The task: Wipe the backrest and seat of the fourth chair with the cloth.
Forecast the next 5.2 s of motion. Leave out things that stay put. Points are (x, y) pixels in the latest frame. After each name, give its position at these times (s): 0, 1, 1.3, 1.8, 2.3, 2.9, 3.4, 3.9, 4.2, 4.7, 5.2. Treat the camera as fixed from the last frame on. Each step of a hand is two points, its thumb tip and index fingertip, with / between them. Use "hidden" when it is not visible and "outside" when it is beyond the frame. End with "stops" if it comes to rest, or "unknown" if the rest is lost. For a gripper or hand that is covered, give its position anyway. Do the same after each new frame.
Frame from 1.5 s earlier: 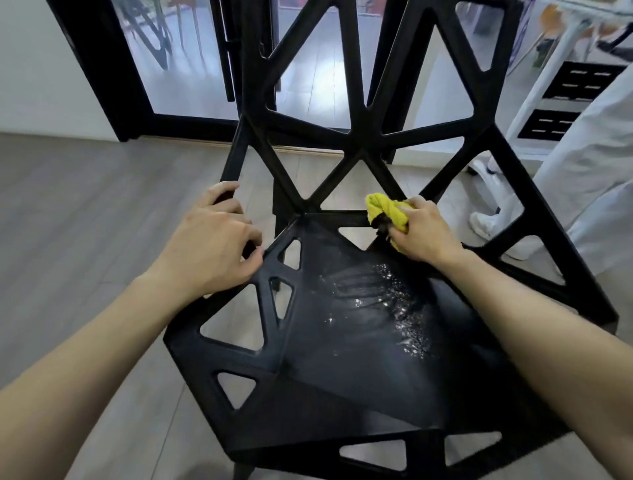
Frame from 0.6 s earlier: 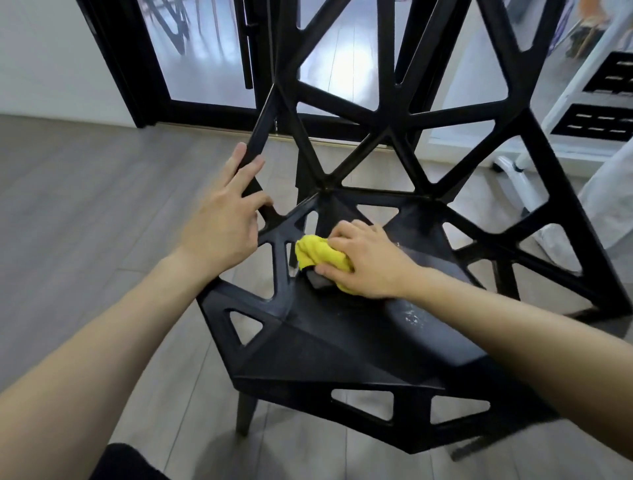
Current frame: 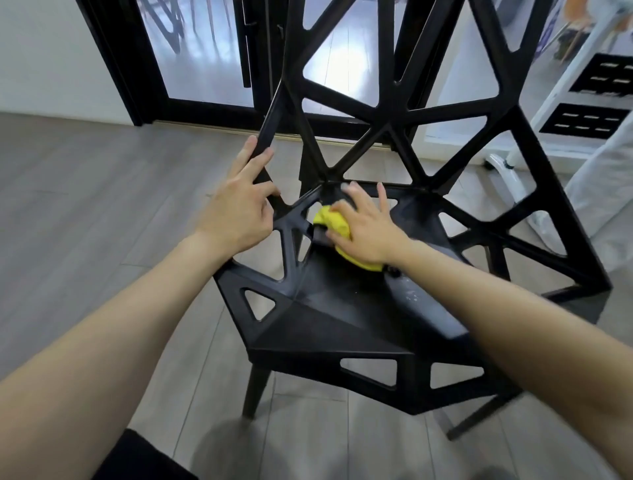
yellow cloth: (336, 230) (269, 315) (385, 317) (431, 265) (393, 248) (361, 276) (398, 223) (379, 253) (351, 242) (315, 204) (323, 203)
black lattice chair: (386, 218) (379, 239) (380, 240) (385, 243) (375, 235) (379, 231) (374, 234) (378, 229) (381, 229) (386, 230) (392, 226)
left hand: (263, 203)/(276, 201) (252, 244)/(253, 266) (254, 242)/(254, 258) (269, 249)/(264, 256) (307, 257)/(295, 248) (300, 263)/(293, 246) (300, 264)/(291, 246) (299, 265)/(291, 247) (300, 266)/(291, 248) stops
right hand: (328, 234)/(336, 213) (264, 321)/(285, 287) (385, 315)/(394, 302) (420, 264)/(425, 247) (391, 246)/(397, 221) (364, 285)/(347, 255) (401, 232)/(399, 206) (382, 254)/(376, 229) (356, 244)/(351, 218) (321, 211)/(325, 189) (325, 211)/(326, 192)

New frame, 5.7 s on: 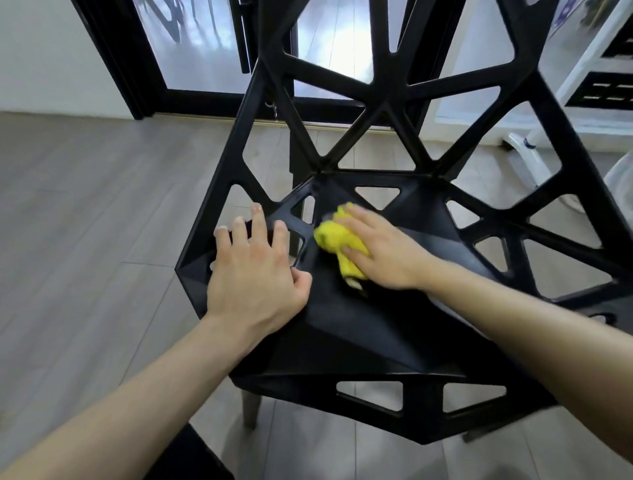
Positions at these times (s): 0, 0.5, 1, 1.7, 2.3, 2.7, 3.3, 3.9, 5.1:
yellow cloth: (337, 243) (336, 259) (295, 103) (282, 153) (223, 156) (221, 209) (269, 232) (250, 253) (199, 220)
black lattice chair: (378, 220) (378, 228) (371, 257) (382, 239) (371, 249) (372, 262) (379, 250) (380, 252) (352, 260)
left hand: (291, 273)/(268, 232) (304, 280)/(268, 219) (232, 189)/(202, 154) (228, 197)/(231, 187) (187, 188)/(219, 219) (165, 250)/(212, 270) (165, 225)/(214, 271) (166, 222)/(208, 269) (101, 234)/(186, 255)
right hand: (341, 243)/(335, 211) (341, 273)/(334, 215) (296, 115)/(306, 79) (285, 171)/(291, 138) (233, 160)/(219, 124) (232, 199)/(221, 167) (277, 239)/(258, 214) (263, 271)/(241, 243) (205, 251)/(189, 208)

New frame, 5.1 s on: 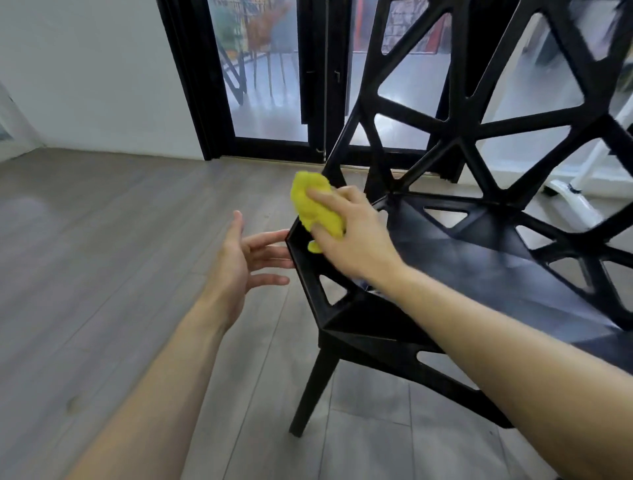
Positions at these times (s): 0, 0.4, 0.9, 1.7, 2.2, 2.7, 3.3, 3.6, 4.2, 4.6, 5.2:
yellow cloth: (314, 206) (324, 280) (383, 332) (390, 320) (464, 352) (455, 341) (508, 341) (454, 278) (409, 273) (407, 288) (387, 293)
black lattice chair: (443, 242) (443, 242) (452, 249) (475, 263) (475, 265) (477, 260) (462, 247) (454, 237) (453, 233) (450, 233) (457, 237)
left hand: (238, 212)/(290, 240) (250, 216)/(291, 239) (273, 223)/(289, 236) (351, 269)/(353, 259) (399, 293)/(404, 298) (410, 286)/(411, 284) (424, 270)/(417, 279) (408, 253)/(398, 262) (363, 247)/(351, 248) (359, 248)/(350, 250) (353, 245)/(352, 241)
right hand: (316, 231)/(306, 196) (338, 310)/(318, 275) (380, 360)/(359, 336) (387, 336)/(386, 312) (437, 371)/(429, 341) (430, 363)/(424, 338) (510, 352)/(489, 326) (451, 279)/(445, 258) (423, 288)/(404, 273) (414, 314)/(387, 299) (385, 313)/(368, 285)

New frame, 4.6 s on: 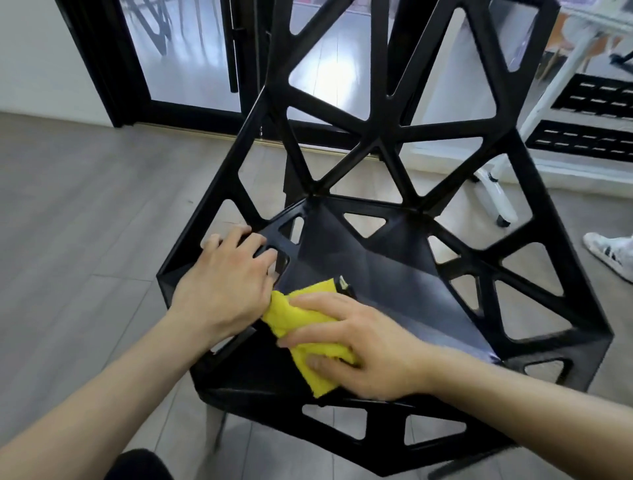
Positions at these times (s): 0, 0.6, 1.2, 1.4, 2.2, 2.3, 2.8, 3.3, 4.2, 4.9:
yellow cloth: (307, 331) (284, 338) (284, 353) (405, 344) (297, 306) (262, 320) (423, 331) (425, 238) (562, 326) (421, 413)
black lattice chair: (364, 252) (370, 258) (371, 261) (368, 263) (375, 263) (376, 265) (381, 263) (379, 260) (402, 278) (394, 281)
left hand: (264, 275)/(259, 270) (258, 271)/(260, 261) (258, 274)/(252, 272) (239, 274)/(234, 272) (202, 289)/(217, 303) (201, 289)/(217, 303) (335, 286)/(341, 288) (342, 283)/(349, 287) (393, 324)/(388, 324) (327, 319)/(331, 318)
right hand: (312, 361)/(283, 347) (279, 365)/(265, 327) (282, 387)/(272, 356) (407, 363)/(401, 338) (289, 319)/(310, 261) (249, 353)/(264, 290) (427, 362)/(422, 317) (441, 268)/(439, 244) (575, 354)/(577, 311) (401, 437)/(408, 398)

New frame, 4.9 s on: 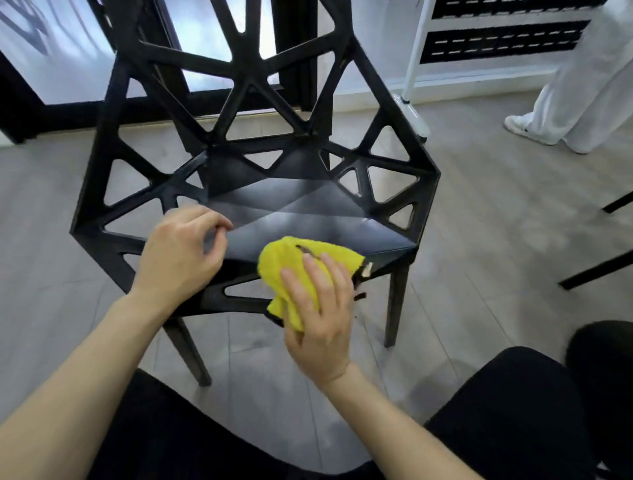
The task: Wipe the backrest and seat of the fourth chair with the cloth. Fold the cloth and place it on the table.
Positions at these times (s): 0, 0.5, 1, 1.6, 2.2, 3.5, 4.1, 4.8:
yellow cloth: (302, 272) (287, 269) (249, 263) (244, 165) (316, 249) hidden hidden hidden
black lattice chair: (267, 186) (267, 180) (298, 174) (306, 163) (311, 150) (494, 85) outside outside
left hand: (218, 229)/(226, 230) (104, 201)/(123, 218) (157, 204)/(175, 246) (168, 124)/(192, 142) (174, 140)/(194, 165) outside/(338, 57) unknown
right hand: (293, 294)/(289, 264) (298, 286)/(286, 255) (261, 284)/(247, 250) (250, 175)/(246, 160) (340, 275)/(320, 250) unknown

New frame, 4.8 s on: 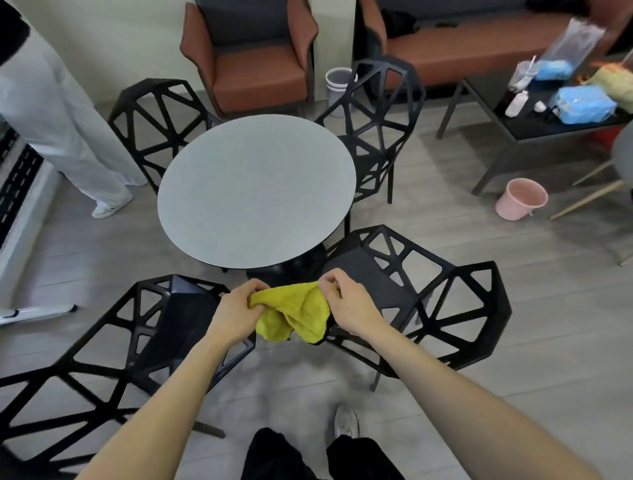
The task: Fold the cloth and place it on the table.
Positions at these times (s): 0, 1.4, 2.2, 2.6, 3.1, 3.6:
yellow cloth: (292, 310) (277, 218) (288, 234) (276, 250) (265, 263) (219, 231)
left hand: (261, 307)/(272, 297) (209, 204)/(211, 192) (218, 236)/(215, 230) (245, 228)/(234, 232) (247, 250)/(255, 229) (188, 228)/(197, 219)
right hand: (317, 283)/(322, 285) (345, 209)/(356, 204) (344, 218)/(341, 199) (310, 235)/(331, 251) (290, 273)/(283, 236) (252, 212)/(248, 214)

